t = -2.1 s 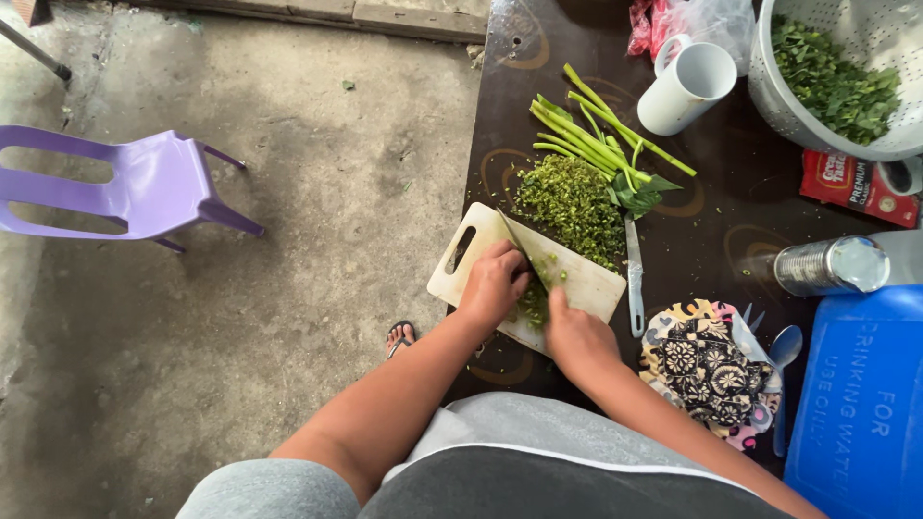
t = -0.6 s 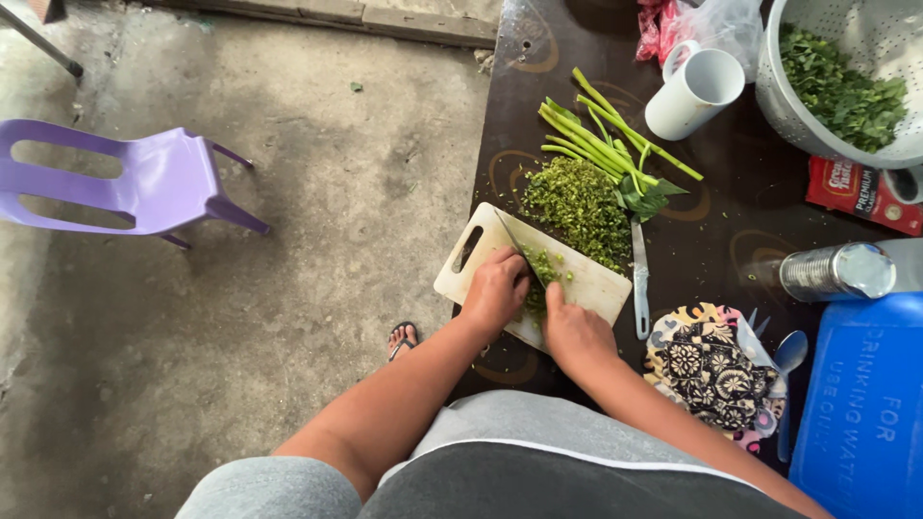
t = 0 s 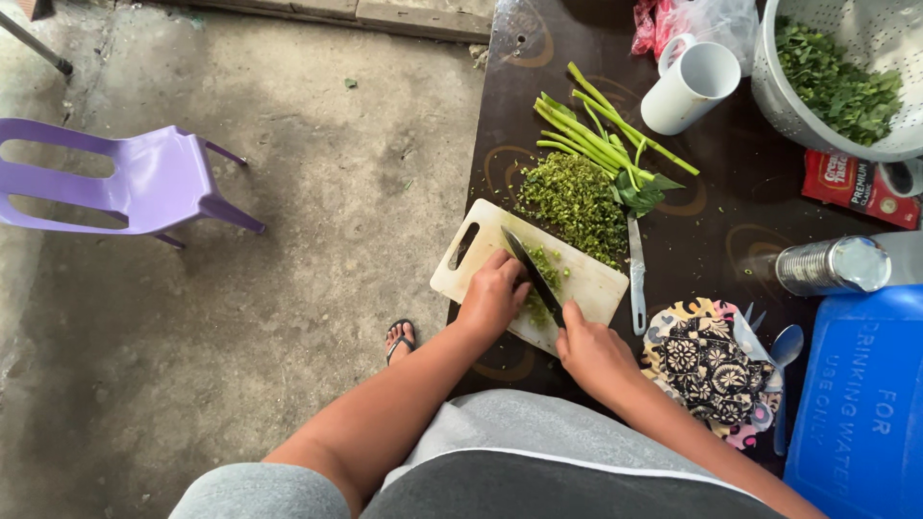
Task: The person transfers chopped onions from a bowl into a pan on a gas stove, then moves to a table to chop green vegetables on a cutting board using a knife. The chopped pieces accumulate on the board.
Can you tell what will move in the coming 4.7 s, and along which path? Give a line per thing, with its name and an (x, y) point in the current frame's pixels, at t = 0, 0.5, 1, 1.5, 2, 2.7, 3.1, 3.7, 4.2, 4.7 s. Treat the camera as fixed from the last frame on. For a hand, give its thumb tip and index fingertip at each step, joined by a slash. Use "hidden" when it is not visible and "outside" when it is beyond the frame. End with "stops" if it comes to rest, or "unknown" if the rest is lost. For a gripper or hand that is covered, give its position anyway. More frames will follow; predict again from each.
dark-bladed kitchen knife: (538, 283) (535, 261) (546, 274) (534, 276) (543, 275) (539, 267) (540, 271) (558, 257) (542, 268) (534, 258)
left hand: (526, 286)/(522, 274) (529, 299)/(523, 282) (540, 308)/(536, 296) (531, 295)/(529, 285) (517, 292)/(515, 273) (512, 272)/(508, 260) (528, 269)/(525, 262) (512, 250)/(507, 237) (530, 275)/(528, 264) (527, 276)/(526, 268)
right hand: (561, 331)/(571, 315) (557, 313)/(567, 297) (566, 325)/(578, 315) (559, 334)/(565, 313) (566, 324)/(577, 312) (561, 320)/(571, 306) (569, 324)/(577, 309) (576, 308)/(585, 298) (567, 322)/(577, 308) (556, 311)/(564, 292)

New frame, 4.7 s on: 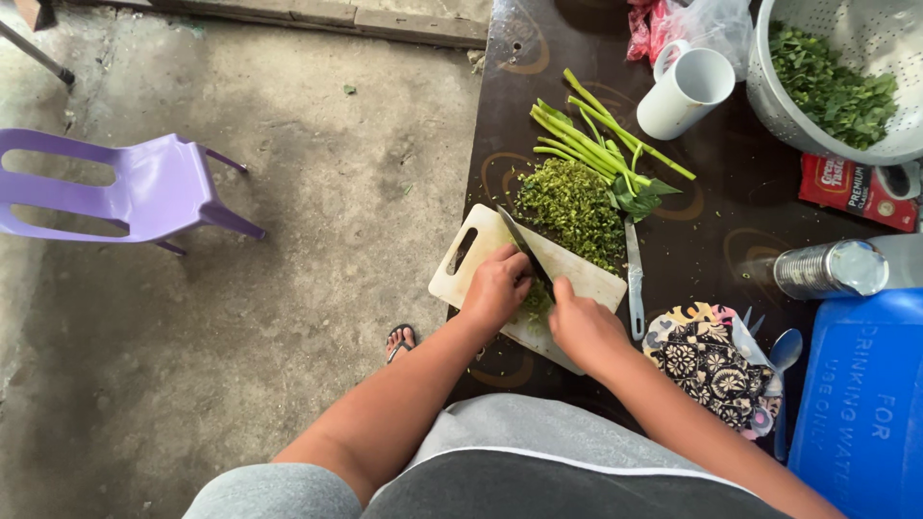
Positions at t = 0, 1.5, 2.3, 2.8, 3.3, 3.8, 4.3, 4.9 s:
small bunch of chopped green stems: (535, 291) (530, 282) (532, 282) (531, 283) (536, 280) (527, 274) stops
left hand: (527, 280)/(526, 272) (524, 287)/(522, 281) (519, 289)/(520, 280) (514, 305)/(515, 285) (529, 300)/(525, 291) (530, 324)/(528, 306) (531, 315)/(530, 306) (519, 287)/(506, 252)
right hand: (556, 315)/(564, 296) (546, 310)/(551, 281) (549, 323)/(560, 304) (552, 306)/(563, 290) (561, 330)/(572, 316) (557, 319)/(567, 302) (547, 322)/(554, 300) (550, 317)/(551, 293)

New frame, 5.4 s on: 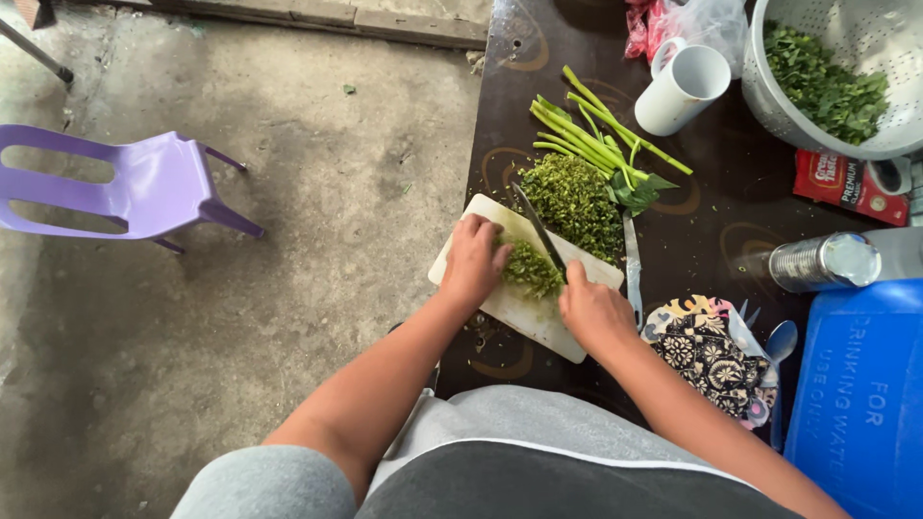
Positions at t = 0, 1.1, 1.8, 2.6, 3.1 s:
dark-bladed kitchen knife: (547, 241) (520, 253) (529, 272) (516, 257) (530, 274)
left hand: (510, 249)/(501, 230) (518, 270)/(518, 260) (522, 286)/(521, 275) (521, 282)/(518, 275) (513, 289)/(509, 278)
right hand: (563, 292)/(573, 277) (546, 305)/(550, 283) (555, 328)/(561, 307) (543, 312)/(549, 289) (560, 322)/(570, 308)

